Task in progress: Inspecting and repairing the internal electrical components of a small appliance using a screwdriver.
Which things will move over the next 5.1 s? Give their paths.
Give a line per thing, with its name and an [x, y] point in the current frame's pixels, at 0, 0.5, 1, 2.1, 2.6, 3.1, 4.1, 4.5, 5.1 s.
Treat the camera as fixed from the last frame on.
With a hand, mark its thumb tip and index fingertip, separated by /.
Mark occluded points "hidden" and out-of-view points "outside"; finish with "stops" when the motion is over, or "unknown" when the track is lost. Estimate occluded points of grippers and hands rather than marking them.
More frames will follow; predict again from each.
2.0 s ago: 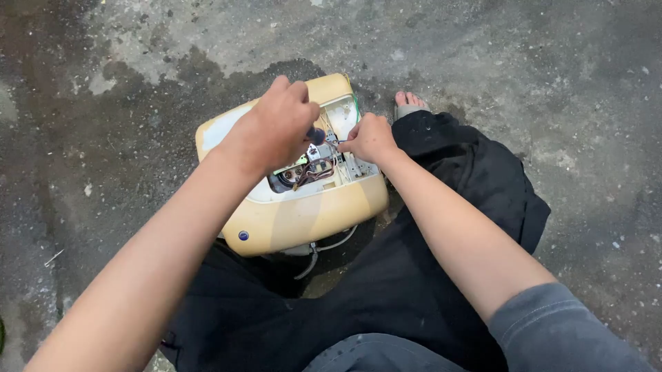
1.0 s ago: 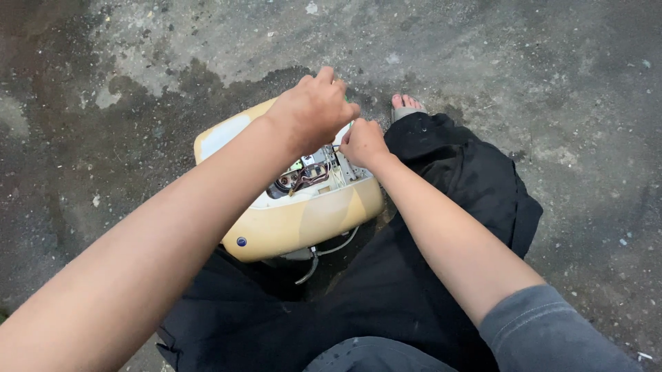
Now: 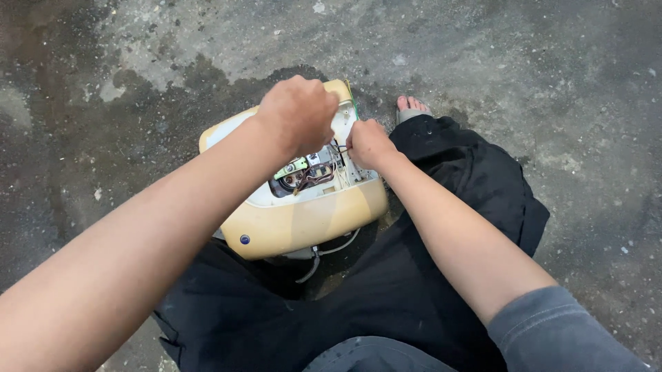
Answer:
left hand: [324, 133]/[310, 114] [321, 124]/[313, 100] [322, 130]/[324, 103] [337, 125]/[345, 107] [318, 132]/[326, 103] [329, 132]/[313, 108] [314, 122]/[306, 106] [315, 127]/[287, 125] [303, 121]/[318, 105]

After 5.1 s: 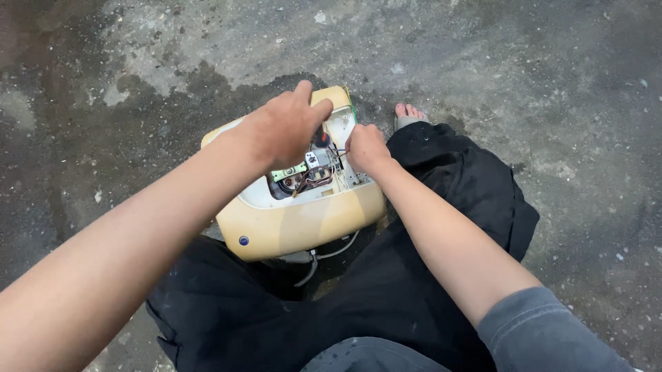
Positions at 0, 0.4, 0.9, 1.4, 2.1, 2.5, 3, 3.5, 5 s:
orange and blue screwdriver: [320, 136] [325, 134] [324, 143] [322, 137] [319, 117] [323, 118] [341, 128] [341, 123] hidden
left hand: [306, 125]/[320, 110] [326, 135]/[334, 111] [329, 108]/[296, 118] [329, 107]/[305, 103] [329, 113]/[312, 89] [319, 120]/[311, 109] [344, 133]/[333, 118] [334, 132]/[324, 123] unknown
right hand: [353, 153]/[347, 151] [352, 154]/[347, 152] [352, 154]/[346, 153] [355, 153]/[348, 152] [317, 141]/[311, 123] [320, 145]/[314, 132] [333, 147]/[332, 143] [330, 149]/[330, 128] [476, 286]/[476, 286]

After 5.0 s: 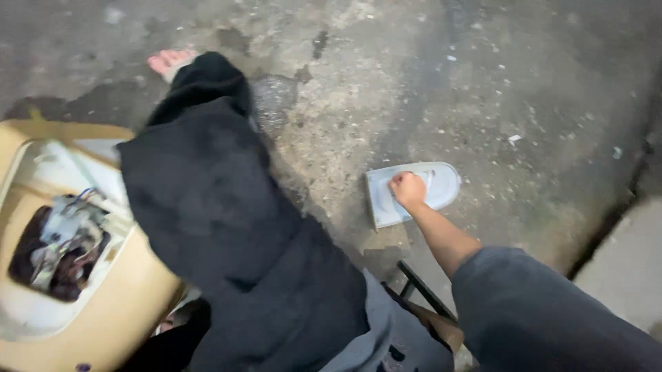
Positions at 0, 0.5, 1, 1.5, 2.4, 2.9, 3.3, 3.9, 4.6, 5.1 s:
small metal screw: hidden hidden [53, 212] [91, 237] [98, 233] [106, 235] [111, 231] [109, 231] [114, 223] hidden
right hand: [392, 184]/[393, 182] [412, 143]/[417, 144] [79, 205]/[52, 197] [102, 236]/[100, 231] [111, 232]/[104, 231] [114, 231]/[109, 228] [120, 234]/[117, 226] [116, 232]/[119, 227] [119, 221]/[123, 218] [71, 235]/[91, 210]

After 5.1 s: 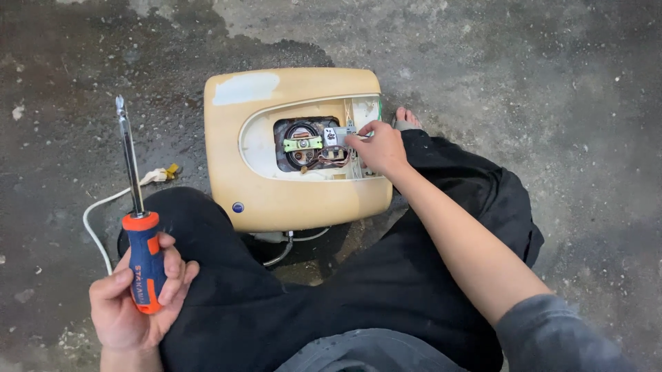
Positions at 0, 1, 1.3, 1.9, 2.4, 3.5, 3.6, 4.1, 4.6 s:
orange and blue screwdriver: [140, 214] [129, 221] [128, 217] [129, 211] [129, 208] [320, 155] [324, 151] [352, 140] [349, 147]
left hand: [127, 269]/[167, 235] [118, 274]/[158, 240] [117, 270]/[158, 237] [121, 267]/[160, 232] [119, 263]/[160, 227] [316, 163]/[304, 152] [318, 158]/[304, 148] [339, 137]/[338, 139] [333, 139]/[331, 143]
right hand: [348, 141]/[362, 140] [360, 150]/[343, 131] [360, 150]/[343, 130] [357, 149]/[342, 130] [357, 145]/[342, 123] [355, 149]/[342, 125] [354, 149]/[342, 126] stops

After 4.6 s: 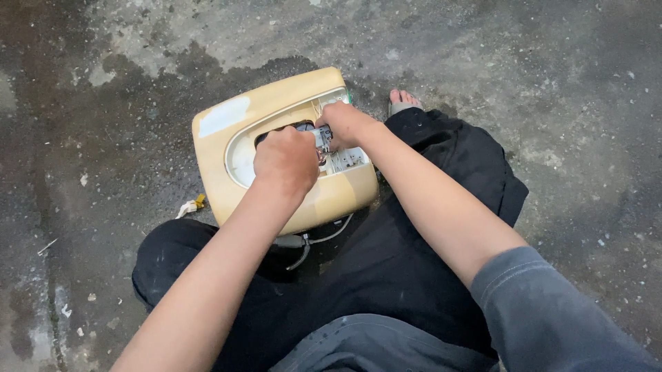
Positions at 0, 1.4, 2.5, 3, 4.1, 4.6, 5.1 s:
orange and blue screwdriver: [316, 154] [340, 114] [336, 119] [335, 125] [333, 118] [331, 122] [328, 113]
left hand: [296, 152]/[299, 155] [342, 121]/[331, 97] [332, 122]/[325, 103] [340, 112]/[320, 107] [336, 124]/[320, 114] [348, 135]/[330, 112] [335, 115]/[318, 104]
right hand: [335, 149]/[320, 132] [327, 137]/[327, 130] [318, 151]/[318, 134] [314, 152]/[325, 125] [326, 146]/[333, 132] [324, 141]/[329, 131] [316, 149]/[322, 131]

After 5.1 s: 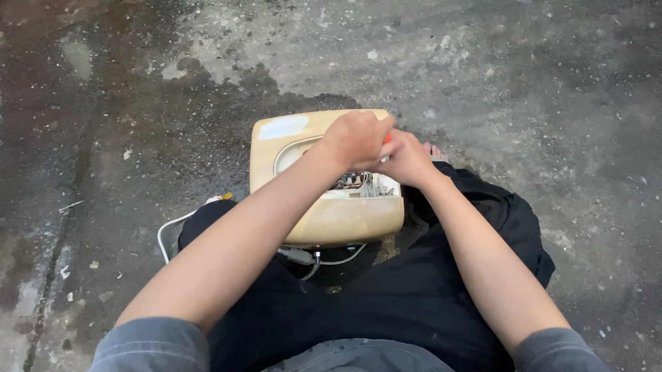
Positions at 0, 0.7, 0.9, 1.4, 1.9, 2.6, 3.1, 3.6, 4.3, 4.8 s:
orange and blue screwdriver: [386, 139] [384, 143] [379, 154] [382, 152] [352, 147] [302, 159] [255, 196] [217, 225] [290, 180] [296, 136]
small metal screw: hidden hidden hidden hidden hidden hidden hidden [469, 365] [425, 273] [372, 163]
left hand: [394, 143]/[379, 130] [393, 151]/[377, 138] [375, 144]/[375, 134] [378, 156]/[381, 139] [365, 166]/[351, 146] [311, 154]/[306, 157] unknown
right hand: [365, 168]/[373, 154] [370, 167]/[376, 156] [368, 169]/[370, 151] [366, 163]/[370, 148] [499, 193]/[505, 170] [464, 357]/[466, 354] [484, 351]/[485, 354] [471, 367]/[473, 362] [590, 303]/[599, 303] [380, 172]/[376, 166]

